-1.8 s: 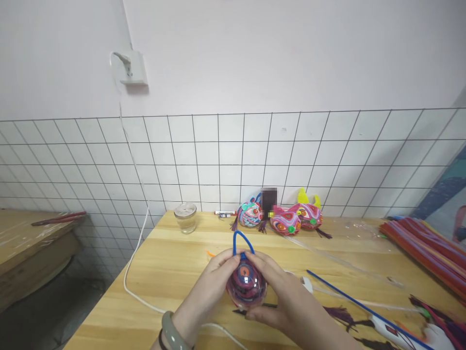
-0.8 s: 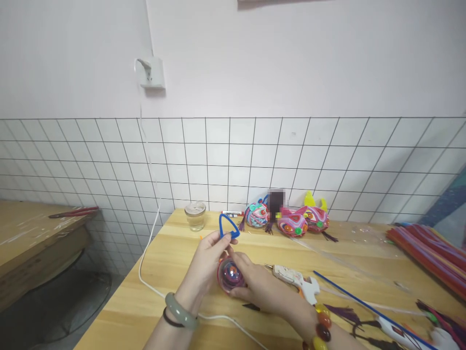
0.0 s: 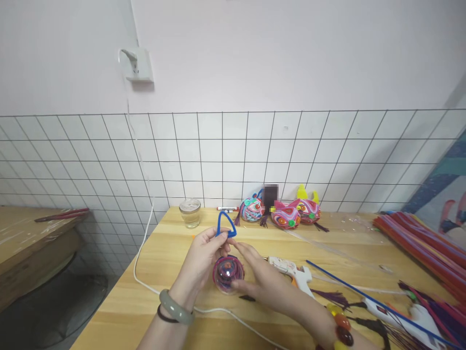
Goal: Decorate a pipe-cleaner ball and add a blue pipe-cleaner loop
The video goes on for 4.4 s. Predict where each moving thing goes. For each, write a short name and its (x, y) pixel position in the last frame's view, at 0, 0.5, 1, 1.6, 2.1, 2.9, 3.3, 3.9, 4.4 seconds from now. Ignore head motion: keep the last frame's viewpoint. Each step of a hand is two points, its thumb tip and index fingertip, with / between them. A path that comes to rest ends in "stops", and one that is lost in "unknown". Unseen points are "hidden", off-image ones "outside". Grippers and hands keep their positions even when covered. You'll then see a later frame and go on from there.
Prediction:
clear ball with purple pipe-cleaner swirl: (227, 273) hidden hidden hidden hidden (234, 263) stops
blue triangular pipe-cleaner loop: (226, 226) (258, 248) (273, 251) (275, 252) (276, 253) (274, 253) (268, 250) (248, 232) (238, 225)
left hand: (231, 233)/(233, 232) (265, 258)/(262, 255) (274, 264)/(267, 261) (274, 261)/(271, 263) (271, 257)/(272, 263) (286, 271)/(277, 264) (275, 262)/(272, 264) (252, 243)/(251, 243) (242, 234)/(240, 232)
right hand: (236, 285)/(233, 244) (265, 260)/(259, 253) (275, 261)/(272, 268) (279, 264)/(274, 268) (279, 264)/(274, 266) (277, 262)/(275, 267) (282, 258)/(277, 266) (312, 241)/(302, 236) (320, 247)/(313, 243)

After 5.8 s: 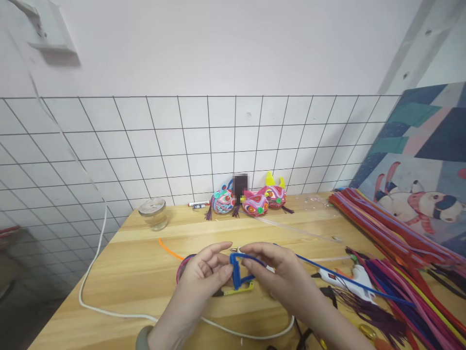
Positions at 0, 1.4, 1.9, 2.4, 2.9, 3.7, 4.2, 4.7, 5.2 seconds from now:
blue triangular pipe-cleaner loop: (245, 269) (243, 268) (242, 268) (216, 244) (204, 236) (191, 230) (192, 234) (191, 246) (191, 249)
white glue gun with white cord: (261, 260) (261, 260) (261, 260) (261, 260) (259, 258) (253, 228) (259, 223) (244, 241) (245, 242)
left hand: (234, 265)/(232, 245) (240, 271)/(239, 255) (239, 269)/(238, 254) (213, 251)/(209, 237) (201, 242)/(198, 236) (188, 236)/(187, 229) (188, 238)/(186, 229) (187, 237)/(187, 234) (188, 236)/(191, 235)
right hand: (243, 262)/(236, 254) (237, 268)/(236, 246) (239, 267)/(236, 246) (285, 229)/(280, 227) (265, 277)/(277, 279) (261, 235)/(264, 245) (259, 240)/(259, 249) (249, 261)/(250, 280) (249, 261)/(241, 269)

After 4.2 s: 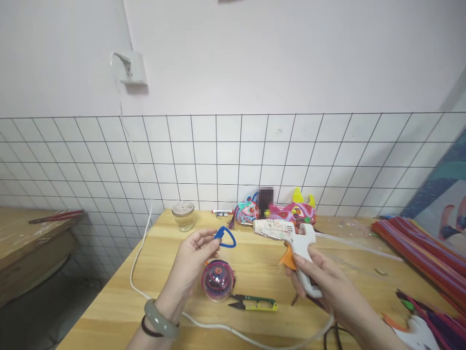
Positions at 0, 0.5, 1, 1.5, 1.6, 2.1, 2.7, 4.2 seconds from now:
blue triangular pipe-cleaner loop: (225, 237) (223, 248) (224, 251) stops
white glue gun with white cord: (293, 237) (279, 251) (279, 253) (279, 252) (279, 252) (279, 252) (279, 252) (288, 247)
left hand: (222, 240)/(219, 232) (220, 239)/(219, 237) (222, 239)/(223, 239) (223, 240)/(224, 239) (223, 240)/(224, 239) (223, 240)/(225, 240) (223, 240)/(225, 241) (223, 241)/(226, 245)
right hand: (292, 255)/(289, 264) (282, 273)/(282, 293) (281, 273)/(271, 280) (281, 272)/(273, 284) (282, 273)/(274, 284) (282, 273)/(276, 285) (283, 273)/(284, 292) (290, 268)/(299, 293)

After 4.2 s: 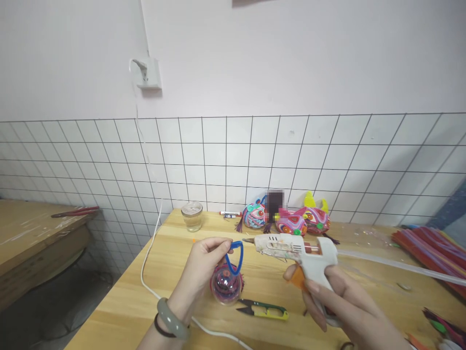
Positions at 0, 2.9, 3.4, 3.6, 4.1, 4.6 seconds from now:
blue triangular pipe-cleaner loop: (234, 257) (243, 257) (242, 258) (243, 258) (252, 271) (257, 286)
white glue gun with white cord: (304, 253) (279, 260) stops
long blue pipe cleaner: hidden hidden hidden hidden (384, 273) (279, 282)
left hand: (234, 243)/(236, 247) (240, 248)/(238, 244) (241, 249)/(239, 245) (243, 248)/(240, 245) (252, 258)/(248, 257) (260, 267)/(254, 270)
right hand: (306, 274)/(315, 302) outside outside outside (389, 284)/(371, 272) (284, 281)/(280, 292)

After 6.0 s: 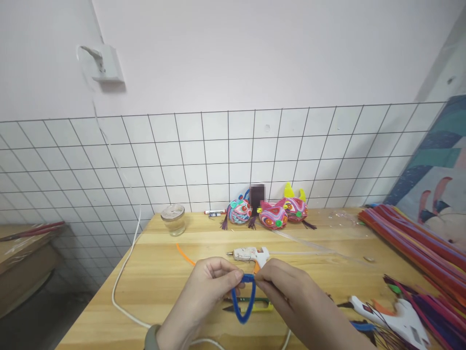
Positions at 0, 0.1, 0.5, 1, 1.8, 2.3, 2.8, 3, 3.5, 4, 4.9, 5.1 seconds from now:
blue triangular pipe-cleaner loop: (244, 296) (244, 295) (243, 295) (243, 296) (244, 296) (244, 294) (246, 291) (247, 286) (251, 275) (264, 258) (263, 258) (256, 261)
long blue pipe cleaner: (360, 327) (361, 327) (281, 288) (365, 324) (362, 320) (359, 319) (359, 322) (362, 324) (287, 287) hidden hidden hidden
left hand: (247, 271)/(241, 280) (247, 271)/(241, 279) (247, 270)/(240, 279) (248, 271)/(241, 279) (248, 271)/(241, 279) (246, 270)/(240, 278) (245, 269)/(243, 281) (245, 265)/(244, 284) (244, 271)/(245, 265) (266, 298)/(260, 275) (254, 283)/(249, 269) (252, 279)/(248, 271)
right hand: (261, 281)/(258, 293) (260, 281)/(257, 293) (267, 288)/(253, 274) (264, 281)/(256, 290) (264, 281)/(254, 288) (260, 280)/(254, 290) (261, 282)/(255, 292) (262, 283)/(257, 293) (263, 279)/(261, 287) (269, 267)/(266, 273) (260, 274)/(258, 281) (255, 276)/(251, 281)

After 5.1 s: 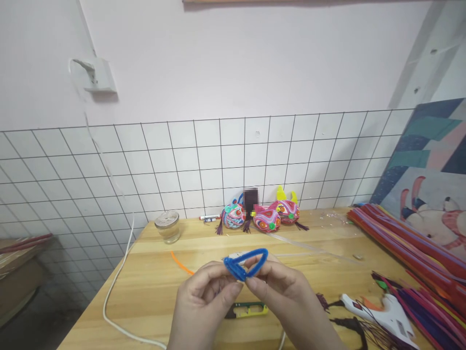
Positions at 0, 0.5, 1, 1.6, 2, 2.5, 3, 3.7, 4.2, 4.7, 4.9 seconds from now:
blue triangular pipe-cleaner loop: (246, 264) (243, 264) (234, 256) (217, 243) (215, 243) (217, 245) (219, 247) (224, 250) (233, 259) (235, 263) (236, 264)
long blue pipe cleaner: hidden hidden hidden (271, 305) (297, 297) (284, 302) (272, 306) (256, 310) (257, 321) (258, 327) (259, 328)
left hand: (242, 282)/(239, 275) (242, 279)/(241, 277) (238, 272)/(236, 275) (222, 259)/(221, 265) (221, 259)/(219, 262) (221, 259)/(219, 264) (222, 261)/(220, 268) (227, 265)/(223, 272) (233, 273)/(230, 280) (237, 278)/(237, 279) (236, 278)/(236, 283)
right hand: (246, 279)/(242, 284) (244, 278)/(238, 281) (246, 274)/(234, 271) (224, 311)/(214, 304) (244, 280)/(242, 269) (246, 282)/(238, 273) (245, 286)/(233, 277) (241, 288)/(229, 291) (237, 296)/(231, 275) (236, 296)/(229, 278) (236, 297)/(230, 262)

